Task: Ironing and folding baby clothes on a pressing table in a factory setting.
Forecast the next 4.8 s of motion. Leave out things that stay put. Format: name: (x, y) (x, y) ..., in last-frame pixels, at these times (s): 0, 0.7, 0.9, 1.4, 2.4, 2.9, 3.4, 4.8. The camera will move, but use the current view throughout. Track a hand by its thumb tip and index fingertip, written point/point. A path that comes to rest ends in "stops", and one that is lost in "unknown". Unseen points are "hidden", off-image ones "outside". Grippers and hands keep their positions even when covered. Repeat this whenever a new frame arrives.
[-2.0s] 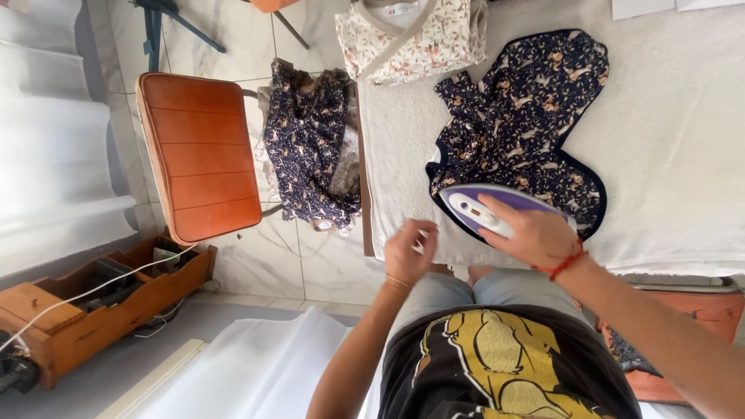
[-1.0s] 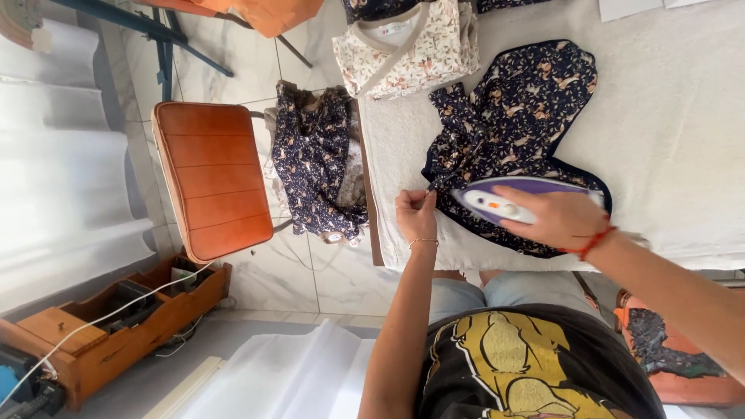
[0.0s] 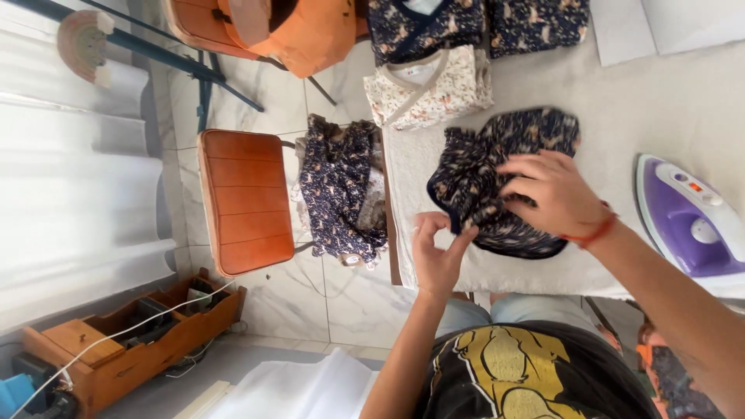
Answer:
purple and white steam iron: (689, 219) (689, 219) (689, 219) (586, 195) (691, 169) stops
navy print wrap bodysuit: (503, 180) (476, 208) (476, 209) (460, 217) (473, 216) (499, 257) (519, 212) (503, 174)
left hand: (476, 230)/(453, 235) (496, 177)/(502, 142) (550, 210)/(559, 188) (508, 199)/(508, 159) (449, 197)/(439, 186) (408, 255)/(399, 253) (433, 163)/(422, 152) (472, 172)/(464, 168)
right hand: (508, 204)/(507, 198) (629, 211)/(628, 189) (704, 206)/outside (579, 195)/(576, 167) (606, 165)/(617, 140) (654, 254)/(646, 232) (671, 134)/(678, 119) (475, 165)/(476, 160)

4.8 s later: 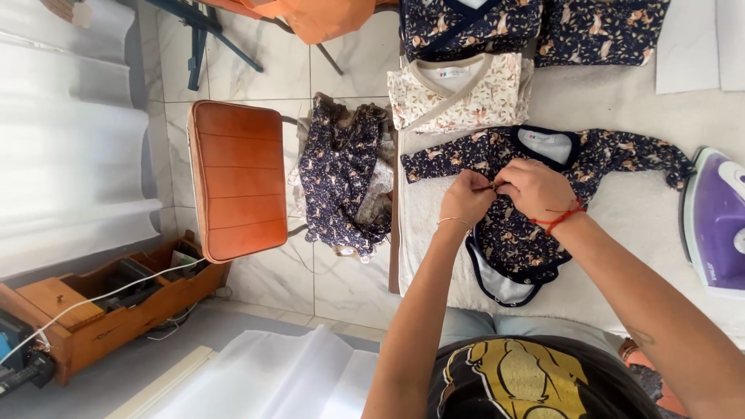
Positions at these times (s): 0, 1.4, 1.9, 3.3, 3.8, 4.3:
left hand: (493, 191)/(484, 185) (486, 177)/(480, 180) (482, 282)/(491, 283) (501, 276)/(492, 267) (497, 278)/(485, 272) (496, 279)/(488, 273)
right hand: (499, 188)/(501, 183) (553, 174)/(568, 167) (507, 302)/(510, 293) (522, 276)/(523, 277) (529, 274)/(523, 276) (502, 268)/(507, 267)

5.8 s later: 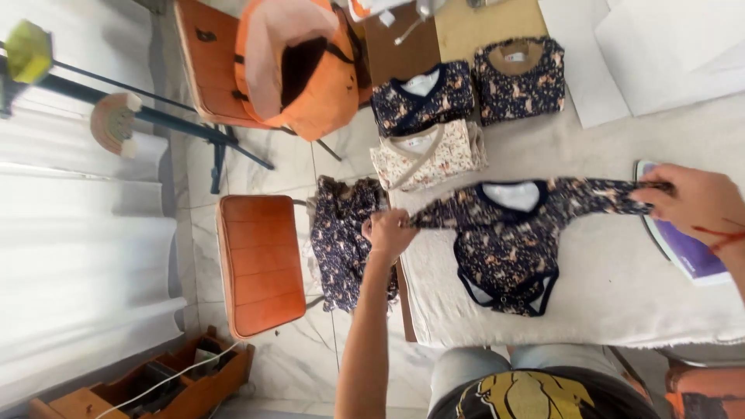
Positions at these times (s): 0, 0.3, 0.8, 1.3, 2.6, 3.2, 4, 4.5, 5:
navy print wrap bodysuit: (509, 239) (499, 221) (504, 217) (513, 241) (506, 248) (499, 248) (508, 275) (507, 276) (501, 273)
left hand: (415, 228)/(409, 230) (393, 242)/(383, 238) (355, 247)/(351, 243) (371, 306)/(384, 311) (470, 309)/(479, 295) (468, 279)/(452, 272) (452, 246)/(468, 225) (442, 247)/(460, 240) (470, 311)/(481, 302)
right hand: (634, 191)/(642, 187) (674, 165)/(676, 157) (717, 175)/(717, 163) (713, 263)/(706, 251) (521, 343)/(505, 345) (533, 301)/(523, 277) (554, 238)/(530, 236) (562, 246)/(527, 239) (559, 306)/(540, 298)

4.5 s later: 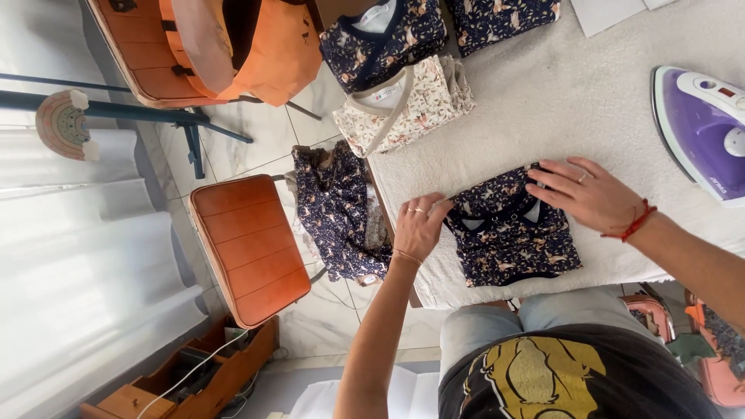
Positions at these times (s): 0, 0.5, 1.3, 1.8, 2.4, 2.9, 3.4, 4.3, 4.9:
navy print wrap bodysuit: (511, 227) (505, 225) (507, 203) (496, 154) (405, 21) (394, 34) stops
navy print romper with tan collar and cuffs: (333, 219) (333, 219) (333, 219) (333, 219) (333, 219) (333, 219) (333, 219) (329, 228) (283, 346)
left hand: (434, 211)/(452, 201) (473, 278)/(485, 266) (436, 215)/(436, 227) (384, 242)/(398, 254) (378, 274)/(388, 283) (332, 302)/(337, 316) (329, 330)/(340, 339) (331, 296)/(337, 295) outside
right hand: (570, 188)/(529, 188) (572, 256)/(550, 251) (533, 185)/(557, 174) (489, 146)/(497, 131) outside (391, 261)/(386, 245) (347, 352)/(350, 351) (393, 332)/(393, 325) (386, 340)/(363, 273)

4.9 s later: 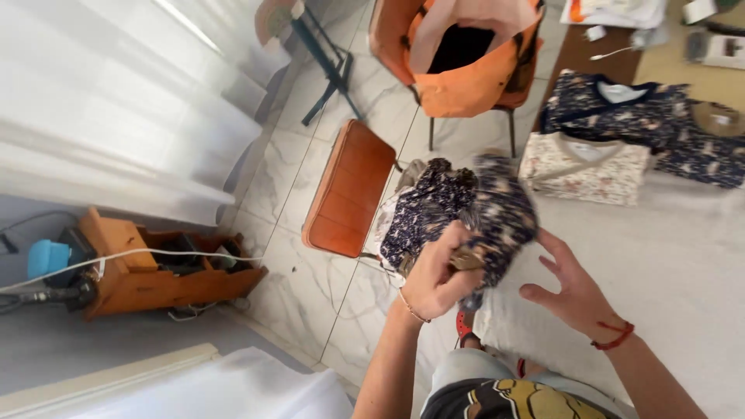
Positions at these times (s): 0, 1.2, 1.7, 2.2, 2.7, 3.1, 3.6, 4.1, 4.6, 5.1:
purple and white steam iron: outside outside outside outside (609, 261) (588, 288) (522, 286) (580, 279) (578, 270) (572, 302)
navy print romper with tan collar and cuffs: (489, 221) (639, 355) (583, 303) (588, 307) (566, 297) (573, 292) stops
left hand: (475, 270)/(466, 262) (575, 259)/(594, 253) (506, 252)/(482, 233) (553, 213)/(560, 215) (483, 274)/(470, 266) (493, 297)/(478, 297) (477, 310)/(465, 311) (473, 309)/(466, 311) (477, 310)/(469, 310) (478, 310)/(470, 307)
right hand: (520, 286)/(526, 232) outside outside outside (614, 264)/(616, 236) (599, 305)/(595, 281) (521, 303)/(509, 274) (590, 294)/(581, 266) (582, 275)/(586, 247) (563, 321)/(563, 290)

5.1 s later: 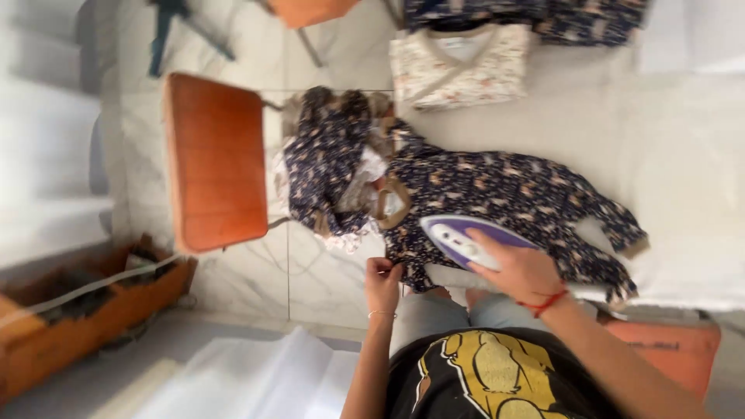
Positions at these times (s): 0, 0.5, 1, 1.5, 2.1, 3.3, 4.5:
purple and white steam iron: (477, 243) (591, 295) (587, 251) (603, 316) (627, 316) (697, 315) (599, 284)
navy print romper with tan collar and cuffs: (495, 204) (495, 204) (474, 196) (497, 192) (503, 193) (481, 233) (487, 210)
left hand: (398, 267)/(389, 265) (507, 208)/(513, 200) (614, 299)/(638, 303) (662, 304)/(670, 303) (708, 300)/(689, 298) (700, 271)/(722, 294) (688, 190)/(701, 190)
right hand: (473, 266)/(467, 232) (576, 307)/(594, 274) (536, 294)/(548, 272) (561, 297)/(592, 280) (593, 303)/(611, 302) (666, 304)/(692, 312) (541, 274)/(586, 255)

